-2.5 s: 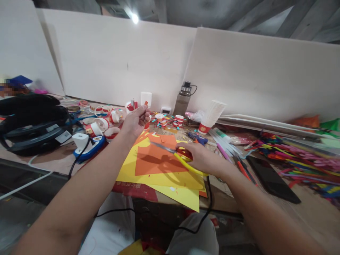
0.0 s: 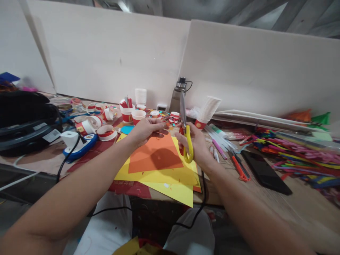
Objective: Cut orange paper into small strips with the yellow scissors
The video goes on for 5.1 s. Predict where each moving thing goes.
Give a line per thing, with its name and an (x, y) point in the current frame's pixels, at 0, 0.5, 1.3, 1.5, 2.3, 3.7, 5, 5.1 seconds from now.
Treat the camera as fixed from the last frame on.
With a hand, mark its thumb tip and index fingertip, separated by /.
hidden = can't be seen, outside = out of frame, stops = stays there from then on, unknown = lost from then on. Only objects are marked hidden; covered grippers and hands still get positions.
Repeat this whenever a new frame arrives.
yellow and red scissors: (185, 131) (184, 131) (188, 130) (186, 130) (181, 139) (179, 140) (180, 139) (183, 136)
small orange paper piece: (166, 126) (172, 135) (175, 134) (172, 133) (160, 121) (159, 123) (159, 122) (160, 117)
left hand: (167, 124)/(166, 127) (174, 135)/(171, 138) (173, 134)/(173, 134) (173, 133)/(173, 134) (159, 120)/(158, 121) (159, 121)/(158, 124) (160, 121)/(158, 123) (162, 119)/(160, 121)
right hand: (175, 132)/(177, 128) (174, 134)/(177, 125) (177, 132)/(180, 125) (176, 134)/(179, 126) (173, 141)/(178, 146) (171, 143)/(179, 150) (170, 141)/(177, 147) (172, 136)/(175, 140)

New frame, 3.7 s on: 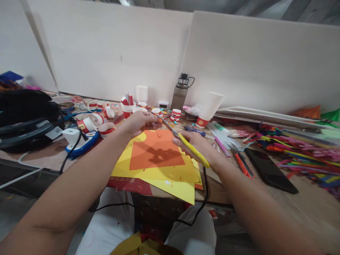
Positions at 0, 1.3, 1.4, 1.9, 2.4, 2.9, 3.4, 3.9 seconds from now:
yellow and red scissors: (181, 137) (181, 136) (184, 133) (188, 131) (191, 129) (194, 127) (190, 127) (182, 135)
small orange paper piece: (160, 120) (160, 119) (162, 114) (177, 130) (180, 127) (177, 131) (171, 126) (162, 117)
left hand: (160, 118)/(159, 121) (161, 118)/(159, 120) (163, 116)/(161, 118) (172, 134)/(176, 134) (174, 135)/(178, 131) (178, 131)/(174, 132) (171, 123)/(168, 126) (161, 115)/(161, 117)
right hand: (172, 140)/(181, 148) (172, 139)/(178, 144) (173, 134)/(177, 138) (178, 132)/(177, 134) (180, 133)/(182, 135) (180, 130)/(183, 122) (179, 132)/(180, 123) (174, 139)/(179, 143)

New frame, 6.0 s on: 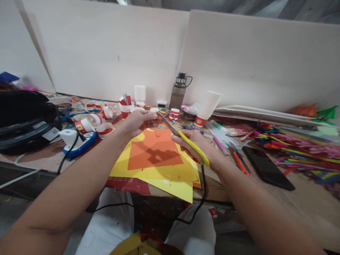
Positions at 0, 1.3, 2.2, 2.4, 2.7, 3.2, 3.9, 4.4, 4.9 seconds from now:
yellow and red scissors: (181, 135) (173, 156) (173, 156) (173, 156) (173, 156) (173, 156) (170, 157) (184, 139) (186, 149)
small orange paper piece: (159, 117) (166, 124) (172, 122) (172, 123) (172, 124) (170, 127) (160, 126) (160, 128) (159, 130)
left hand: (159, 115)/(159, 117) (166, 124)/(165, 127) (172, 123)/(171, 126) (172, 124)/(170, 126) (173, 125)/(169, 127) (170, 124)/(167, 128) (163, 123)/(159, 126) (160, 131)/(155, 131) (158, 134)/(155, 133)
right hand: (172, 140)/(180, 145) (177, 136)/(176, 134) (172, 127)/(174, 131) (172, 127)/(175, 131) (172, 128)/(174, 133) (171, 131)/(171, 135) (186, 168)/(175, 157) (183, 153)/(178, 137) (183, 155)/(181, 157)

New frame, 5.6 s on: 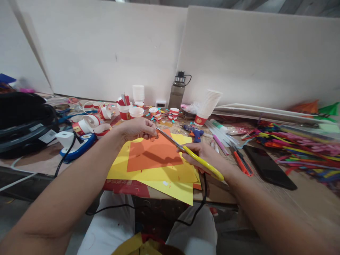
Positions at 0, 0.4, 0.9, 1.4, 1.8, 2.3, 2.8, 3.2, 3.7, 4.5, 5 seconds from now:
yellow and red scissors: (185, 149) (186, 150) (183, 153) (177, 160) stops
small orange paper piece: (158, 132) (158, 133) (156, 130) (167, 122) (159, 112) hidden hidden hidden hidden hidden hidden
short orange paper strip: (156, 134) (156, 134) (156, 134) (156, 134) (156, 134) (156, 134) (156, 134) (156, 131) (156, 127) (154, 129) (158, 126)
left hand: (158, 135)/(154, 136) (158, 136)/(153, 136) (158, 128)/(156, 129) (167, 120)/(162, 123) (155, 109)/(153, 109) (129, 103)/(125, 101) (142, 109)/(138, 107) (145, 111)/(142, 110) (149, 114)/(146, 113) (155, 120)/(153, 122) (156, 119)/(153, 121)
right hand: (182, 156)/(181, 159) (183, 157)/(183, 161) (182, 158)/(180, 155) (173, 131)/(173, 125) (162, 113)/(164, 117) (138, 108)/(140, 110) (157, 135)/(160, 134) (157, 136)/(160, 133) (157, 131)/(159, 132) (163, 135)/(160, 134) (164, 131)/(162, 130)

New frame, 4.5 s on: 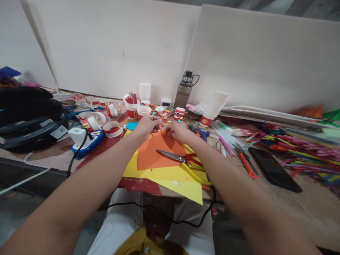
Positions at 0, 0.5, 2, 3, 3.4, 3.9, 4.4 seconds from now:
yellow and red scissors: (185, 161) (185, 161) (185, 161) (185, 161) (185, 161) (185, 160) (190, 123)
short orange paper strip: (162, 128) (167, 126) (172, 121) (172, 124) (162, 113) (155, 108) (164, 111)
left hand: (164, 120)/(162, 122) (165, 119)/(161, 120) (169, 120)/(166, 122) (171, 124)/(166, 126) (165, 116)/(160, 116) (157, 110)/(153, 111) (164, 114)/(160, 114)
right hand: (170, 134)/(167, 134) (172, 131)/(169, 130) (172, 121)/(174, 124) (171, 122)/(171, 125) (188, 147)/(187, 147) (200, 169)/(185, 154) (184, 136)/(180, 121)

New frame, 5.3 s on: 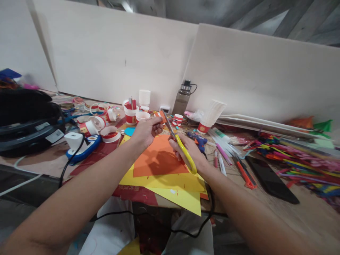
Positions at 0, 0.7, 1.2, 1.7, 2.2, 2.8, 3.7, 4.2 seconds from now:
yellow and red scissors: (177, 138) (177, 138) (177, 138) (177, 139) (178, 139) (176, 160) stops
short orange paper strip: (162, 116) (162, 116) (162, 116) (162, 117) (162, 118) (164, 121) (180, 138) (180, 138)
left hand: (163, 119)/(161, 119) (162, 119)/(162, 119) (162, 119)/(162, 119) (163, 119)/(162, 120) (163, 120)/(162, 121) (168, 121)/(163, 123) (180, 139)/(176, 140) (181, 140)/(176, 141)
right hand: (169, 141)/(172, 145) (169, 141)/(173, 146) (169, 140)/(173, 146) (169, 141)/(173, 146) (170, 141)/(174, 149) (182, 167)/(176, 162) (184, 136)/(184, 140) (181, 138)/(181, 142)

